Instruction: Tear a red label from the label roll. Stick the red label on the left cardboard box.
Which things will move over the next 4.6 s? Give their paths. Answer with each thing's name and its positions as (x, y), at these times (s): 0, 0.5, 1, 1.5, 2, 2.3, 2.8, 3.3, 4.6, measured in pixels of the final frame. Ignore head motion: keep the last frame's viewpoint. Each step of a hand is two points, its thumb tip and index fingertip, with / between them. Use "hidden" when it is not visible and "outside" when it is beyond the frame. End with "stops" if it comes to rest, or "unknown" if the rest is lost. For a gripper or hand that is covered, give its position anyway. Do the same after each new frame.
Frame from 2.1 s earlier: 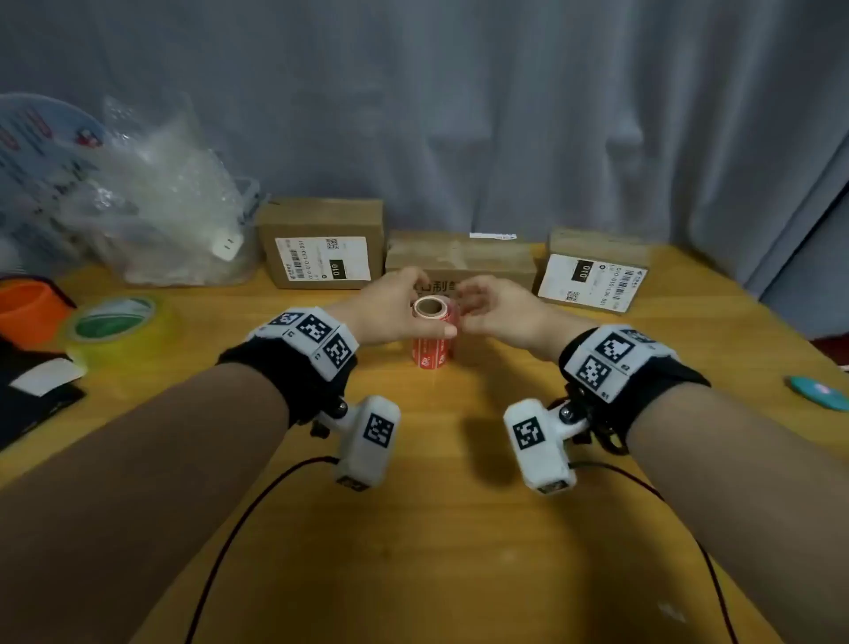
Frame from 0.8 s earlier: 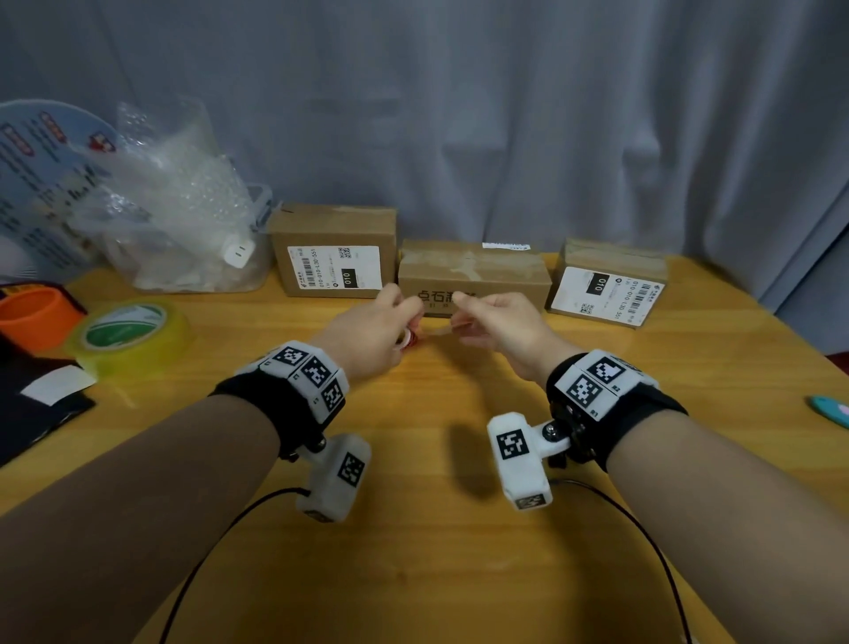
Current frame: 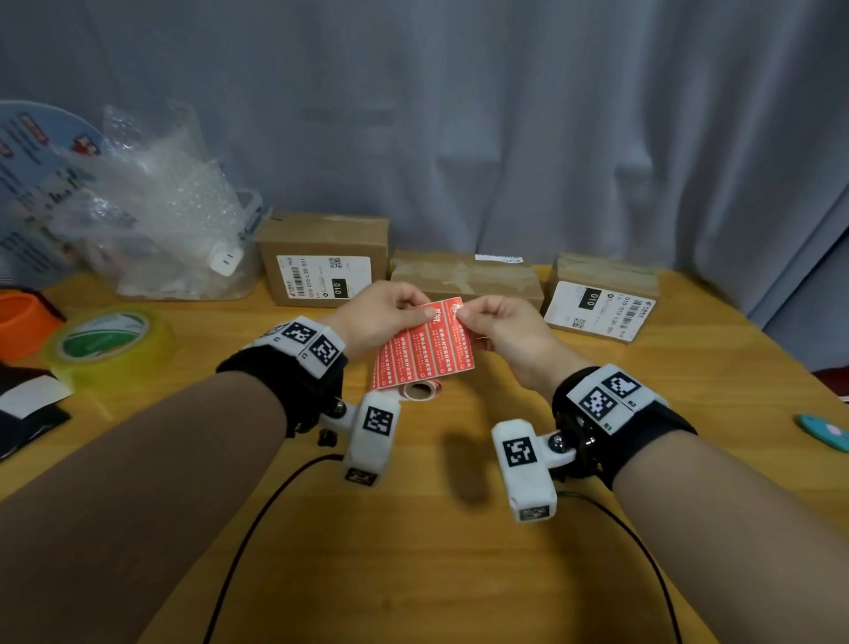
red label roll: (423, 353) (412, 358) (415, 352) (411, 366) (416, 377) (418, 375) (412, 365) (407, 378) (415, 368)
red label: hidden hidden hidden hidden hidden hidden (437, 307) (487, 300) (370, 232)
left hand: (438, 308)/(435, 313) (428, 309)/(429, 308) (415, 293)/(419, 301) (401, 307)/(407, 315) (406, 315)/(411, 318) (411, 314)/(414, 315) (395, 309)/(398, 317) (379, 334)/(376, 348) (369, 236)/(368, 244)
right hand: (459, 309)/(456, 319) (439, 313)/(434, 304) (434, 294)/(444, 278) (423, 306)/(423, 303) (405, 309)/(413, 315) (412, 307)/(416, 322) (448, 298)/(451, 313) (508, 292)/(508, 303) (370, 220)/(375, 227)

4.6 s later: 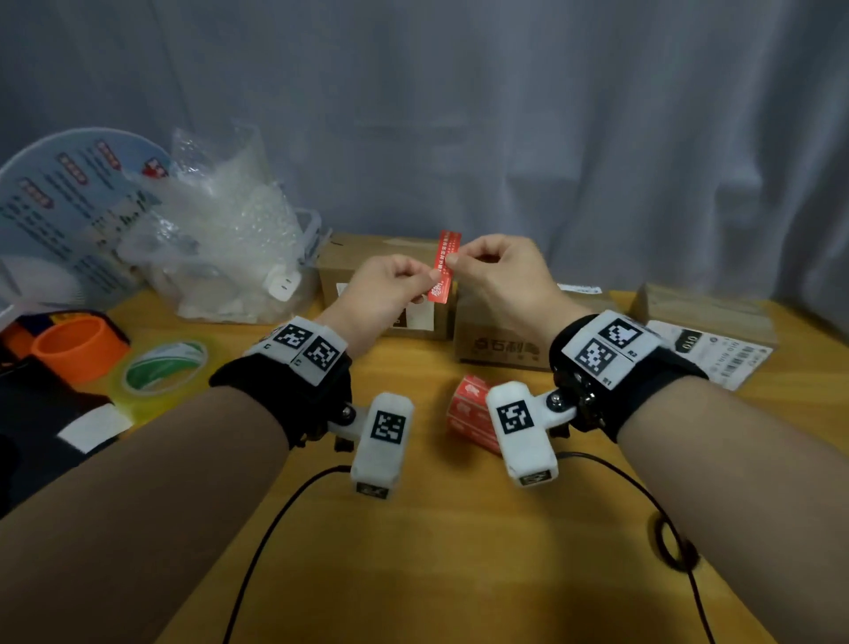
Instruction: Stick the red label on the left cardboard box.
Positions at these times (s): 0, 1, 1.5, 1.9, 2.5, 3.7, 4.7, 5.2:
red label: (443, 267) (407, 263) (396, 286) (390, 293) (387, 298) (391, 305) stops
tall cardboard box with white shipping label: (385, 283) (401, 325) (387, 343) (389, 342) (389, 346) stops
left hand: (441, 271)/(440, 280) (423, 344)/(400, 273) (388, 299)/(388, 281) (376, 290)/(381, 279) (379, 290)/(383, 277) (395, 319)/(385, 281) (396, 351)/(382, 278) (398, 347)/(384, 276)
right hand: (445, 254)/(448, 261) (404, 257)/(404, 265) (393, 282)/(398, 288) (381, 285)/(401, 292) (379, 297)/(393, 300) (377, 302)/(401, 292) (407, 331)/(379, 327) (398, 297)/(384, 282)

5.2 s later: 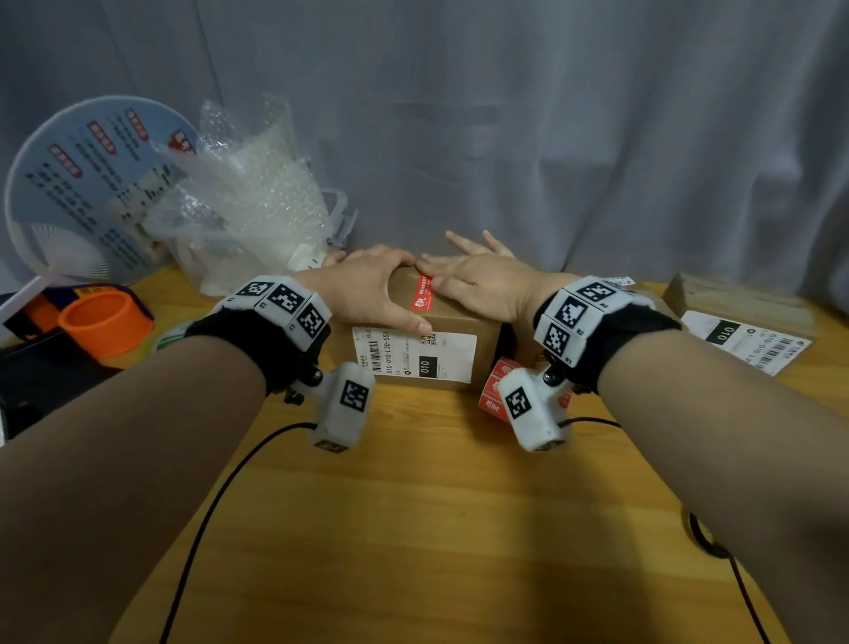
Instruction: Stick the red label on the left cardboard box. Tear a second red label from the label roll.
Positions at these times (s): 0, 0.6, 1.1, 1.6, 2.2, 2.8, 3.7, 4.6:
red label roll: (501, 393) (501, 393) (501, 393) (501, 393) (501, 393) (501, 393) (507, 395) (535, 384)
red label: (423, 292) (427, 290) (424, 288) (422, 297) (417, 258) stops
tall cardboard box with white shipping label: (419, 332) (420, 333) (418, 331) (421, 333) (412, 292) (421, 313) stops
left hand: (434, 329)/(417, 258) (435, 338)/(417, 260) (434, 336)/(415, 259) (433, 336)/(416, 259) (425, 298)/(410, 238) (494, 272)/(488, 261) (505, 355)/(496, 341) (515, 333)/(515, 332)
right hand: (434, 278)/(416, 264) (437, 307)/(415, 299) (428, 306)/(410, 292) (436, 280)/(415, 279) (449, 251)/(441, 241) (561, 288)/(551, 282) (515, 410)/(527, 352) (573, 324)/(584, 287)

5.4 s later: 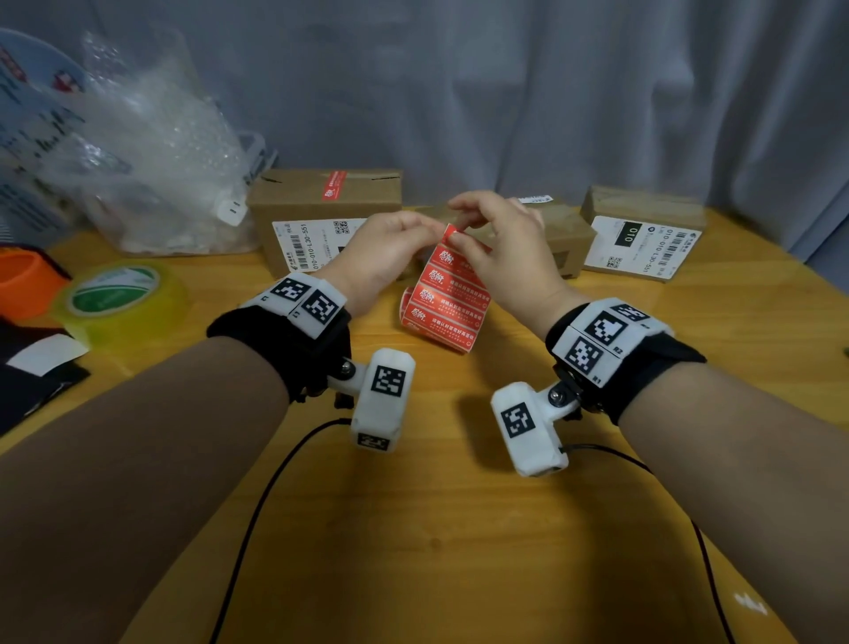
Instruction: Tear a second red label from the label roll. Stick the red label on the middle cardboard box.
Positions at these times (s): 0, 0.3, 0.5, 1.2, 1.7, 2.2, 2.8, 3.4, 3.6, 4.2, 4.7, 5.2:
red label roll: (447, 296) (444, 299) (443, 295) (448, 296) (443, 283) (425, 293) (444, 320) stops
red label: hidden hidden hidden hidden (457, 226) (512, 191) (498, 211) (488, 193) (477, 188) (505, 162) (531, 185) (492, 220)
flat cardboard box with printed characters: (537, 239) (537, 239) (537, 239) (537, 239) (537, 239) (537, 239) (537, 239) (537, 239) (537, 239) (537, 239) (521, 228) (506, 229)
left hand: (445, 230)/(453, 240) (447, 222)/(441, 240) (442, 221)/(433, 235) (445, 219)/(436, 231) (417, 208)/(425, 227) (388, 233)/(390, 242) (497, 203)/(481, 175) (483, 181)/(479, 186) (466, 175)/(460, 176) (470, 159)/(473, 155) (497, 248)/(475, 210) (460, 247)/(466, 225)
right hand: (452, 228)/(450, 198) (445, 232)/(441, 199) (446, 227)/(446, 217) (450, 230)/(450, 229) (467, 215)/(466, 216) (531, 181)/(535, 177) (495, 217)/(515, 192) (489, 212)/(493, 213) (506, 178)/(508, 178) (511, 171)/(516, 179) (534, 173)/(542, 179) (486, 199)/(497, 202)

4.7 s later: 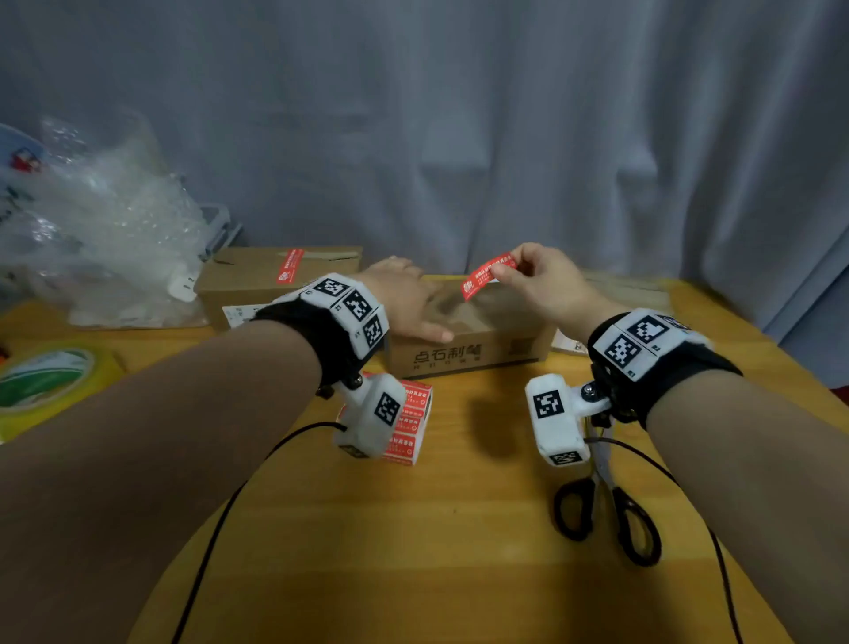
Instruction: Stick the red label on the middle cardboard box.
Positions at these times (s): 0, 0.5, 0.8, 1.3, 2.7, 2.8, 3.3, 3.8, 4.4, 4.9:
red label: (488, 275) (452, 300) (453, 300) (448, 295) (444, 305) stops
flat cardboard box with printed characters: (470, 329) (459, 328) (457, 330) (450, 329) (443, 326) stops
left hand: (454, 338)/(437, 291) (416, 333)/(427, 306) (442, 330)/(432, 310) (440, 316)/(439, 303) (438, 339)/(433, 295) stops
right hand: (491, 263)/(500, 269) (445, 284)/(459, 284) (442, 289)/(454, 284) (438, 296)/(452, 283) (437, 298)/(450, 286) (436, 293)/(454, 284) (449, 312)/(436, 297) (458, 304)/(443, 295) (462, 329)/(438, 332) (447, 307)/(437, 289)

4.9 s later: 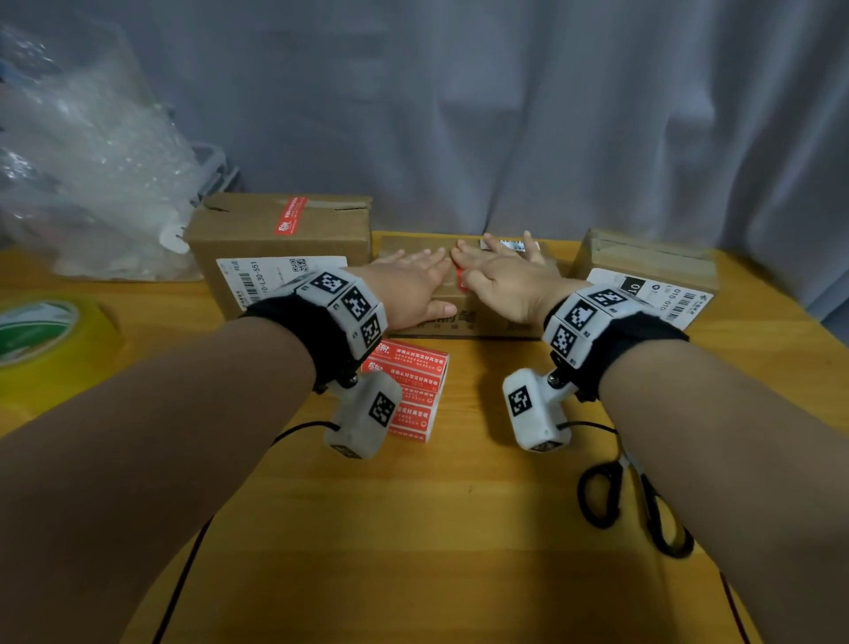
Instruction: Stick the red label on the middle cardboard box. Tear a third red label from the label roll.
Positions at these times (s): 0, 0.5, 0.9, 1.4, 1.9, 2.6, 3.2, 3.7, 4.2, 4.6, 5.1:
red label roll: (413, 388) (413, 388) (413, 388) (413, 388) (413, 388) (409, 329) (424, 335) (419, 346) (417, 346) (416, 354) (424, 356)
red label: (460, 271) (459, 253) (454, 268) stops
left hand: (455, 305)/(449, 255) (444, 297)/(442, 246) (441, 296)/(435, 246) (438, 266)/(427, 249) (400, 340)/(379, 333) (386, 321)/(387, 306) (403, 316)/(407, 306) (410, 297)/(416, 289) (409, 291)/(414, 286) (423, 294)/(430, 292) (419, 310)/(400, 298)
right hand: (467, 269)/(456, 249) (468, 275)/(445, 273) (448, 254)/(445, 241) (470, 242)/(451, 257) (414, 348)/(450, 359) (434, 320)/(436, 303) (459, 284)/(476, 263) (421, 292)/(419, 277) (419, 288)/(421, 281) (417, 288)/(425, 288) (419, 310)/(419, 273)

